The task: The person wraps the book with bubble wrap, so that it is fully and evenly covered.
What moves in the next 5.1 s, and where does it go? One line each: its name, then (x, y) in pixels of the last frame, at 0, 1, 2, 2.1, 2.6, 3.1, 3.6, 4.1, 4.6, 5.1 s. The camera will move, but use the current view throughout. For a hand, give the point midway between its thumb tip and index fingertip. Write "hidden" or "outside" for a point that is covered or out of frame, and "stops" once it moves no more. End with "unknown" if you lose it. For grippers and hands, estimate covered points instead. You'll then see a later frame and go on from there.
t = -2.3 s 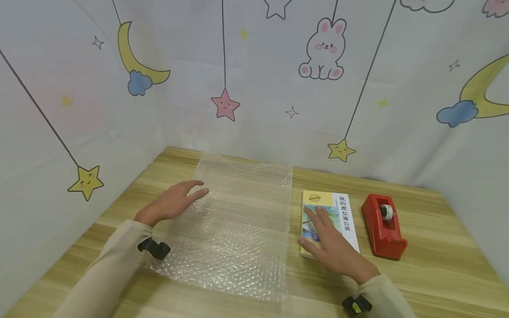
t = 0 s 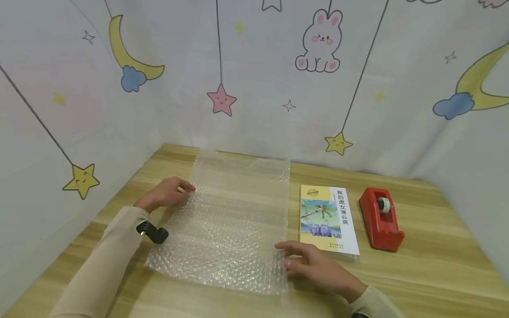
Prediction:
left hand: (190, 192) (179, 203) (179, 211) (179, 211) (200, 198) (232, 189) (257, 187) (275, 190) (290, 188) (305, 192)
right hand: (275, 252) (278, 247) (289, 230) (289, 230) (297, 222) (315, 216) (330, 217) (334, 223) stops

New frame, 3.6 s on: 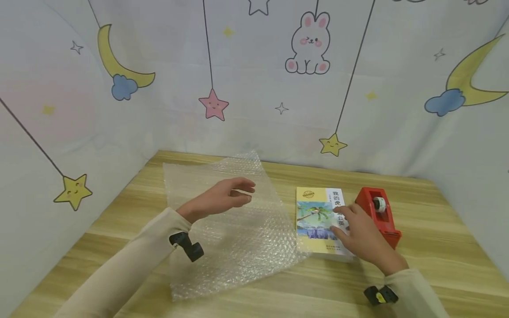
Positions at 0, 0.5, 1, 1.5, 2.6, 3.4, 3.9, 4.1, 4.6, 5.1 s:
yellow and white paperback book: (322, 220) (322, 220) (322, 220) (323, 220) (326, 219) (329, 214) (325, 208) (324, 206) (311, 207) (292, 211)
left hand: (251, 191) (268, 193) (284, 191) (300, 195) (312, 200) (313, 199) (307, 192) (303, 191) (288, 196) (268, 200)
right hand: (325, 219) (329, 225) (331, 226) (331, 226) (330, 226) (332, 220) (331, 211) (330, 209) (318, 208) (301, 211)

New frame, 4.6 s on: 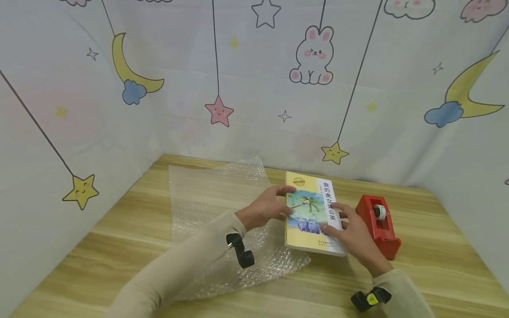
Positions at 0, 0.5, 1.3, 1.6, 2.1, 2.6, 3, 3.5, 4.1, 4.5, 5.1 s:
yellow and white paperback book: (313, 212) (294, 215) (272, 213) (268, 214) (263, 214) (258, 213) (249, 212) (238, 210) (234, 210) (233, 209) (230, 209)
left hand: (290, 200) (270, 204) (249, 204) (244, 206) (240, 205) (233, 205) (224, 205) (215, 203) (213, 203) stops
right hand: (320, 213) (302, 216) (284, 215) (281, 216) (276, 215) (270, 215) (261, 216) (250, 219) (245, 221) (244, 220) (241, 220)

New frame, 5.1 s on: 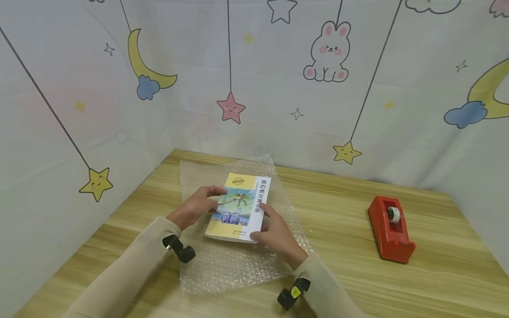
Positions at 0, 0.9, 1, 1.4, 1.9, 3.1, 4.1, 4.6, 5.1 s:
left hand: (219, 199) (218, 197) (218, 197) (218, 196) (218, 197) (220, 212) (221, 214) (216, 215) (211, 211)
right hand: (251, 218) (250, 216) (250, 216) (250, 215) (250, 214) (241, 227) (224, 273) (230, 266) (237, 243)

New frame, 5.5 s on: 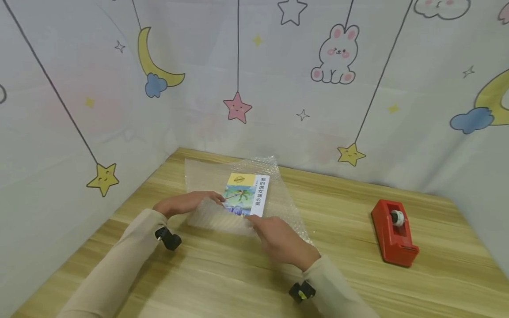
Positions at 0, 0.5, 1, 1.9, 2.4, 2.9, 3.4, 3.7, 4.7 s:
left hand: (217, 201) (210, 184) (215, 208) (218, 207) (216, 204) (220, 202) (219, 182) (224, 177) (236, 166)
right hand: (245, 224) (253, 210) (259, 209) (238, 233) (237, 229) stops

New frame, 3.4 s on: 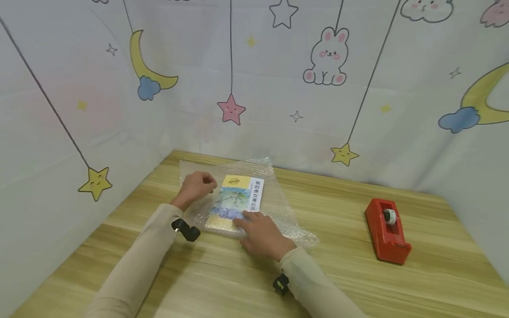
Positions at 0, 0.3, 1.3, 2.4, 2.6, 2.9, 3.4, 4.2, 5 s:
left hand: (213, 184) (219, 179) (231, 168) (232, 163) (234, 165) (236, 168) (236, 166) (236, 174) (233, 188)

